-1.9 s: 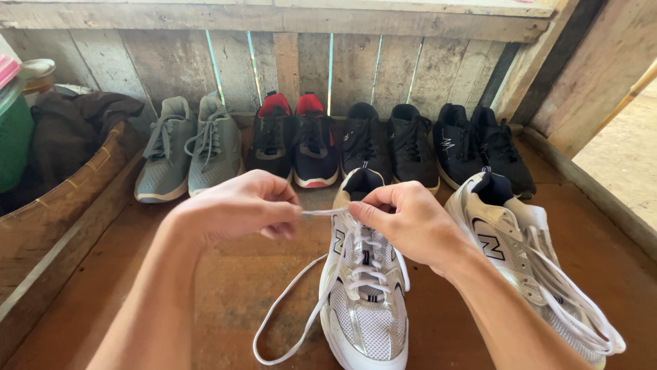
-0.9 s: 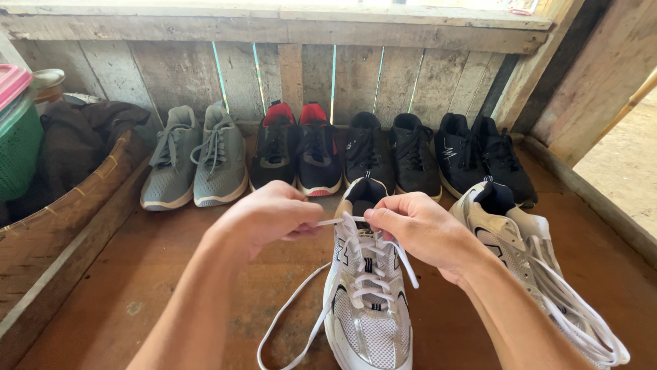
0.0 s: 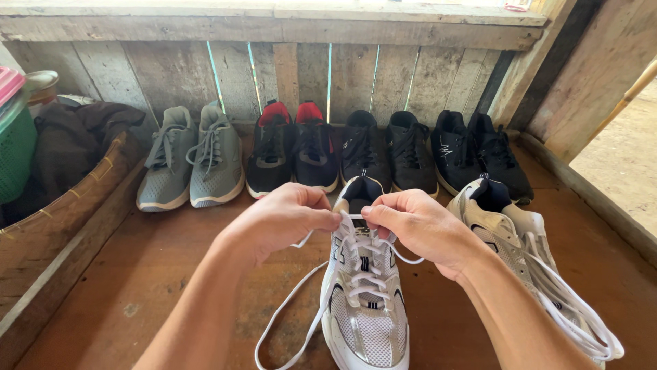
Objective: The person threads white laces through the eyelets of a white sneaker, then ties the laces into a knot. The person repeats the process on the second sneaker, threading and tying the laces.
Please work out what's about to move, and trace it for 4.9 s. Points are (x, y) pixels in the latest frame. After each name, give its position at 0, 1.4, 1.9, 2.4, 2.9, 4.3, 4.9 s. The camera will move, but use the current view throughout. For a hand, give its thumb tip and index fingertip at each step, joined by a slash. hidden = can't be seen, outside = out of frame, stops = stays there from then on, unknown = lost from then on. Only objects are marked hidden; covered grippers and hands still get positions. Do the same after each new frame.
left hand: (344, 220)/(331, 228) (338, 213)/(337, 225) (314, 225)/(311, 233) (350, 218)/(344, 229) (342, 215)/(336, 216) (353, 220)/(341, 224) (348, 221)/(347, 225)
right hand: (366, 211)/(367, 232) (365, 212)/(364, 227) (363, 212)/(363, 219) (366, 218)/(365, 231) (366, 218)/(363, 230) (369, 230)/(361, 228) (371, 223)/(365, 230)

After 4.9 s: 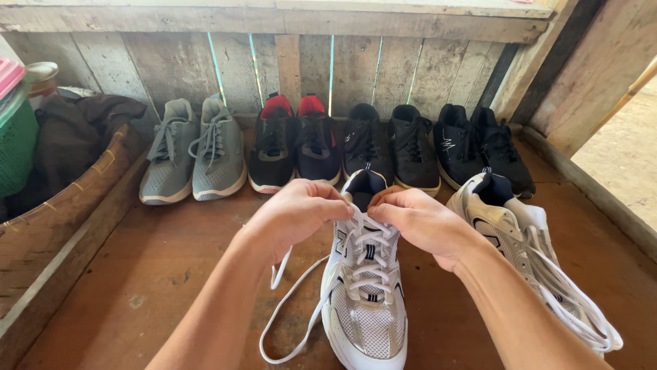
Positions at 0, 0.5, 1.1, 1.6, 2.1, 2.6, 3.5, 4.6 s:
white shoelace: (353, 250) (355, 249) (355, 248) (342, 249) (355, 248) (366, 250) stops
left hand: (350, 211)/(349, 216) (347, 205)/(343, 215) (360, 205)/(357, 213) (350, 194)/(352, 192) (346, 224)/(363, 220) (368, 228)/(363, 232) (371, 202)/(360, 218) (365, 213)/(354, 227)
right hand: (373, 214)/(367, 221) (369, 213)/(366, 219) (368, 211)/(363, 220) (360, 253)/(342, 234) (365, 240)/(354, 237) (404, 207)/(444, 219) (387, 206)/(388, 223) (372, 213)/(369, 229)

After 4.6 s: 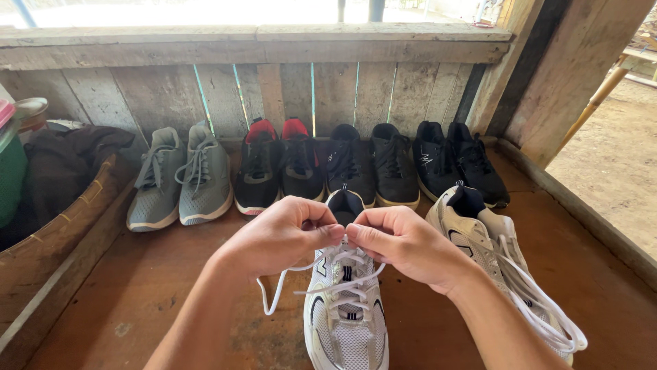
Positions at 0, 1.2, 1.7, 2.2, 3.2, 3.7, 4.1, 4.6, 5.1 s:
left hand: (344, 233)/(335, 246) (332, 230)/(327, 237) (340, 225)/(330, 229) (354, 235)/(351, 232) (347, 231)/(346, 229) (334, 237)/(349, 231) (337, 242)/(351, 232) (336, 238)/(356, 225) (338, 236)/(360, 221)
right hand: (351, 232)/(350, 248) (369, 229)/(367, 242) (362, 229)/(362, 239) (359, 226)/(359, 237) (370, 243)/(365, 233) (367, 243)/(363, 233) (367, 244)/(361, 233) (368, 234)/(362, 232) (368, 236)/(363, 231)

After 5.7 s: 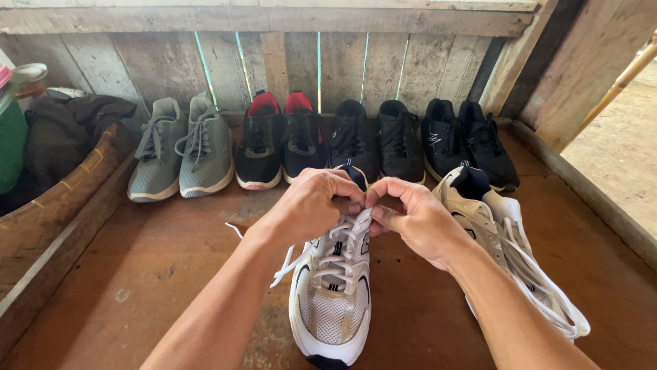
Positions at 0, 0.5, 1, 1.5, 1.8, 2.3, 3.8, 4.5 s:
left hand: (341, 211)/(363, 205) (347, 212)/(359, 204) (356, 207)/(361, 196) (367, 210)/(366, 201) (366, 209)/(365, 202) (356, 207)/(369, 195) (358, 209)/(352, 211) (355, 206)/(349, 209)
right hand: (369, 212)/(367, 210) (369, 211)/(368, 200) (361, 218)/(370, 220) (378, 209)/(374, 215) (399, 206)/(399, 212) (389, 206)/(389, 203) (378, 200)/(391, 200) (410, 203)/(412, 205)

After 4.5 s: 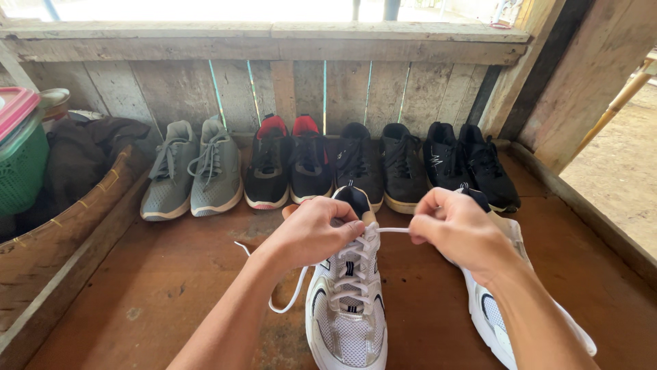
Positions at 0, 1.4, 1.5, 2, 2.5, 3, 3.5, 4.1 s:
left hand: (361, 229)/(355, 231) (361, 229)/(355, 229) (362, 230)/(354, 230) (368, 228)/(358, 231) (357, 227)/(350, 230) (338, 250)/(334, 239) (351, 243)/(332, 244) (352, 214)/(350, 227)
right hand: (414, 225)/(416, 227) (404, 222)/(404, 229) (416, 215)/(415, 226) (374, 229)/(379, 241) (410, 218)/(417, 228) (398, 226)/(396, 231) (380, 229)/(381, 239) (383, 226)/(383, 236)

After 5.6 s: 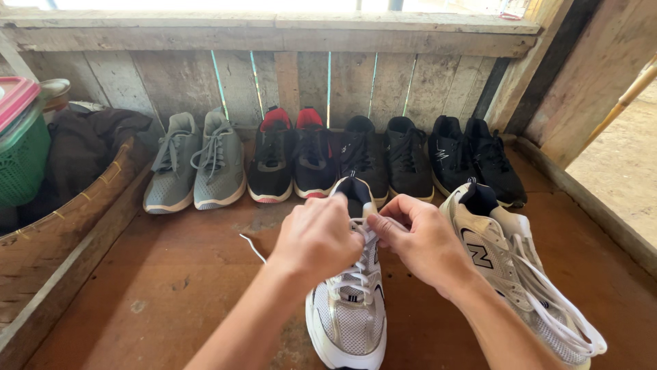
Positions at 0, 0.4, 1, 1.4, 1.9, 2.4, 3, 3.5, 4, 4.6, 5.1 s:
white and silver sneaker: (347, 277) (349, 276) (356, 278) (355, 279) (363, 283) (365, 283) (365, 282) (363, 284) (362, 282) (361, 274) (362, 273)
left hand: (355, 231)/(338, 221) (354, 221)/(353, 217) (364, 198)/(351, 219) (353, 222)/(341, 231) (359, 220)/(365, 224) (368, 218)/(361, 213) (349, 264)/(341, 255) (349, 253)/(347, 248) (362, 275)/(353, 263) (353, 262)/(349, 255) (344, 281)/(347, 264)
right hand: (367, 218)/(376, 227) (370, 218)/(378, 226) (384, 212)/(377, 217) (364, 232)/(368, 217) (370, 243)/(370, 210) (376, 244)/(377, 218) (380, 253)/(381, 240) (376, 262)/(375, 247) (377, 275)/(379, 256) (371, 276)/(367, 250) (366, 274)/(360, 240)

